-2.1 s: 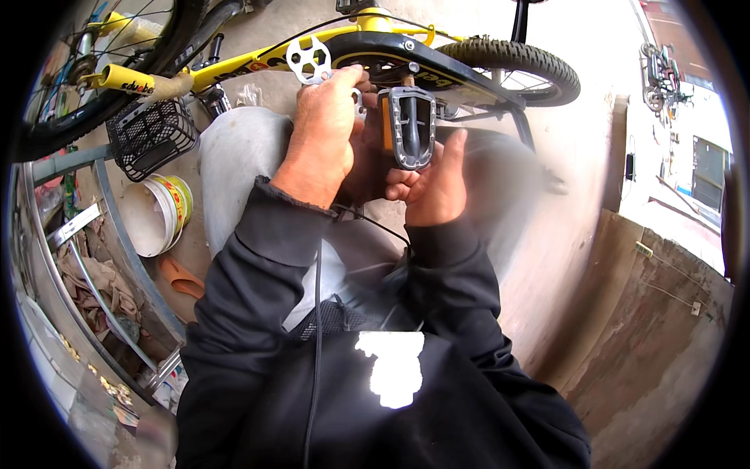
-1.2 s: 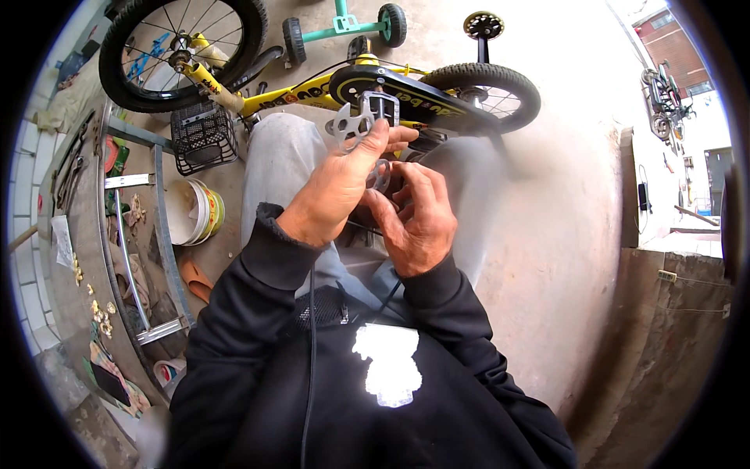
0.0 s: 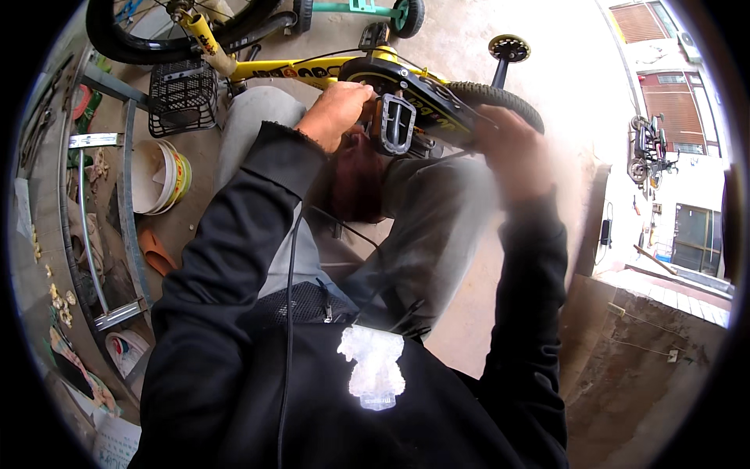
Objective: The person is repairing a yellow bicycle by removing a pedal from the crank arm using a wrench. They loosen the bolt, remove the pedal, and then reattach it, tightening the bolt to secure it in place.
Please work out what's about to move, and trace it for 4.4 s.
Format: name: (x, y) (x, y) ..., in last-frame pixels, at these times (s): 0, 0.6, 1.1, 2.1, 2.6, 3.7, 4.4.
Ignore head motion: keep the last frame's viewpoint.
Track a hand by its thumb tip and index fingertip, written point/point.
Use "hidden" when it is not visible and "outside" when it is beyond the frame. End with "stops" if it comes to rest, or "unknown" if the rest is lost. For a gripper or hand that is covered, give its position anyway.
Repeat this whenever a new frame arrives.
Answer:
flat silver multi-hole wrench: (443, 109) (433, 101) (435, 106) (428, 111) (425, 116) (419, 117) (417, 117)
left hand: (371, 87)/(380, 99) (379, 73)/(398, 98) (382, 76)/(399, 100) (374, 79)/(390, 101) (369, 85)/(385, 104) (389, 110)/(409, 117) (413, 134)/(416, 134)
right hand: (481, 127)/(481, 113) (463, 113)/(461, 102) (460, 115)/(455, 106) (441, 125)/(440, 113) (432, 127)/(431, 117) (418, 128)/(419, 125) (416, 128)/(414, 129)

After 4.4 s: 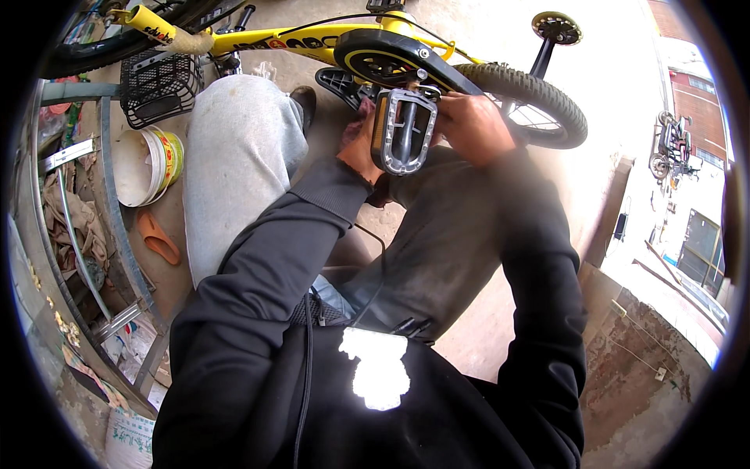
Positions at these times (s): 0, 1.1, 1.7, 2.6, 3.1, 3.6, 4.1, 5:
flat silver multi-hole wrench: (436, 103) (434, 103) (436, 104) (443, 124) (457, 133) (466, 123) (478, 114) (476, 94)
left hand: (430, 123)/(433, 121) (432, 128)/(436, 116) (433, 127)/(429, 108) (404, 97)/(443, 112) (430, 119)/(437, 134) (408, 110)/(429, 130) (410, 114)/(440, 130) (416, 117)/(437, 131)
right hand: (434, 117)/(432, 117) (433, 119)/(437, 120) (439, 111)/(439, 103) (469, 115)/(471, 102) (486, 128)/(484, 118) (500, 122)/(489, 120) (525, 119)/(514, 113) (527, 114)/(526, 99)

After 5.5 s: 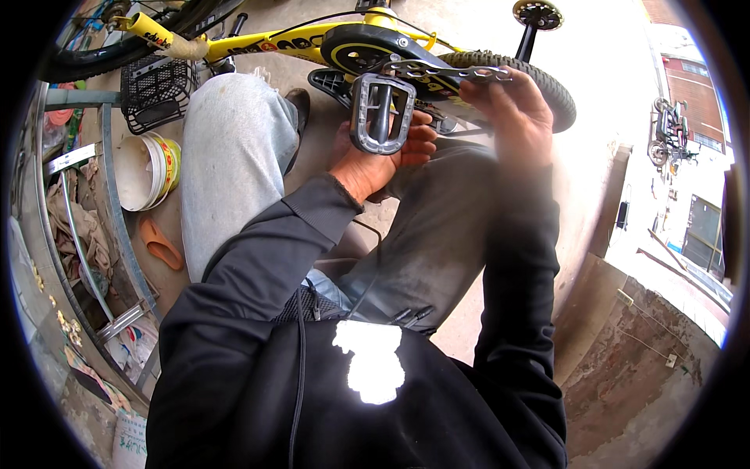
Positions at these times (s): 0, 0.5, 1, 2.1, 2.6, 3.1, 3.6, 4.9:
flat silver multi-hole wrench: (449, 73) (443, 79) (436, 85) (433, 91) (430, 92) (415, 93) (407, 92) (381, 79)
black and silver pedal with orange reflectors: (381, 114) (381, 114) (381, 114) (381, 114) (381, 114) (381, 114) (381, 114) (370, 103)
left hand: (404, 108)/(426, 120) (406, 106)/(428, 119) (406, 105)/(426, 118) (381, 93)/(397, 97) (390, 106)/(402, 102) (385, 95)/(416, 103) (370, 87)/(406, 87) (350, 78)/(378, 89)
right hand: (498, 84)/(493, 71) (488, 93)/(481, 78) (468, 107)/(466, 90) (458, 105)/(456, 93) (440, 105)/(439, 98) (417, 103)/(421, 104) (412, 102)/(410, 96) (346, 129)/(380, 93)

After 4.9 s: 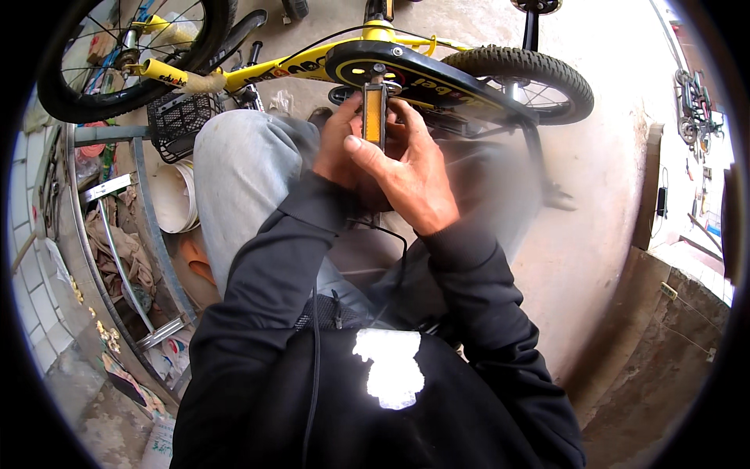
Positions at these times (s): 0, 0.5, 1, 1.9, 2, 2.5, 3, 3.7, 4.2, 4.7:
flat silver multi-hole wrench: (388, 90) (340, 86) (319, 76) (324, 59) (326, 58) (343, 52) (351, 54) (375, 52) (399, 65) (421, 68)
black and silver pedal with orange reflectors: (374, 116) (373, 117) (374, 116) (374, 116) (375, 116) (376, 116) (381, 117) (387, 124) stops
left hand: (358, 93)/(386, 101) (323, 80)/(338, 80) (298, 66)/(299, 65) (284, 44)/(282, 30) (285, 41)/(286, 24) (305, 24)/(314, 5) (313, 25)/(317, 10) (350, 38)/(351, 11) (380, 74)/(404, 88) (387, 70)/(406, 72)
right hand: (353, 144)/(388, 104) (353, 146)/(395, 103) (348, 146)/(393, 103) (348, 145)/(393, 102) (348, 146)/(395, 101) (348, 146)/(391, 104) (360, 144)/(395, 106) (384, 40)/(385, 17) (421, 44)/(421, 35) (461, 49)/(454, 38)

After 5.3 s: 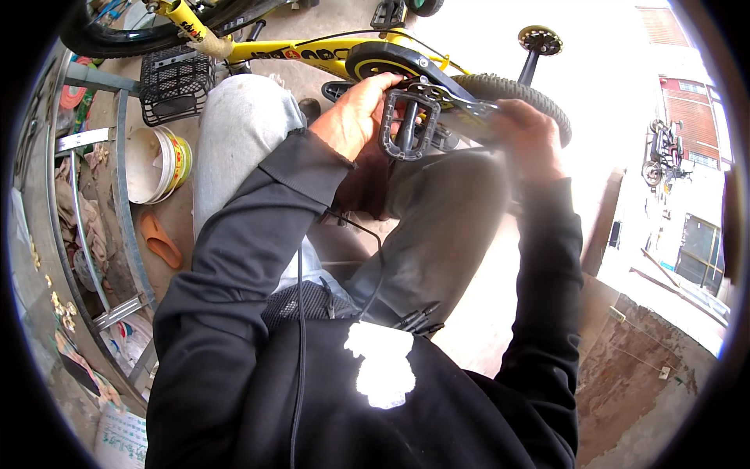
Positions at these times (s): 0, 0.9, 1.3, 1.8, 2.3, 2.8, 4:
flat silver multi-hole wrench: (459, 102) (437, 110) (431, 113) (420, 106) (418, 106) (416, 111) (456, 83)
left hand: (399, 75)/(413, 86) (388, 84)/(406, 95) (386, 108)/(399, 111) (392, 107)/(408, 116) (385, 100)/(407, 108) (386, 109)/(402, 114) (438, 146)/(405, 109)
right hand: (491, 117)/(490, 105) (441, 124)/(443, 112) (426, 124)/(442, 107) (409, 129)/(417, 108) (400, 130)/(408, 107) (403, 125)/(404, 123) (496, 89)/(483, 74)

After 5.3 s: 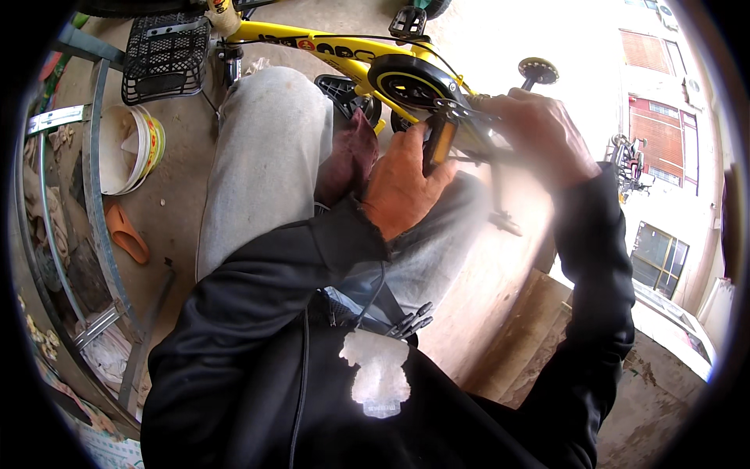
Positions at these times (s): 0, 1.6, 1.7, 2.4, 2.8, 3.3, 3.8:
flat silver multi-hole wrench: (473, 115) (472, 127) (471, 127) (470, 125) (470, 117) (466, 129) (457, 129)
left hand: (451, 164)/(427, 128) (454, 162)/(432, 133) (455, 163)/(432, 133) (452, 160)/(431, 131) (455, 161)/(433, 135) (451, 161)/(433, 139) (419, 128)/(417, 128)
right hand: (503, 121)/(492, 112) (504, 147)/(495, 132) (504, 148)/(494, 132) (504, 142)/(489, 125) (501, 125)/(487, 110) (491, 145)/(478, 130) (460, 140)/(461, 127)

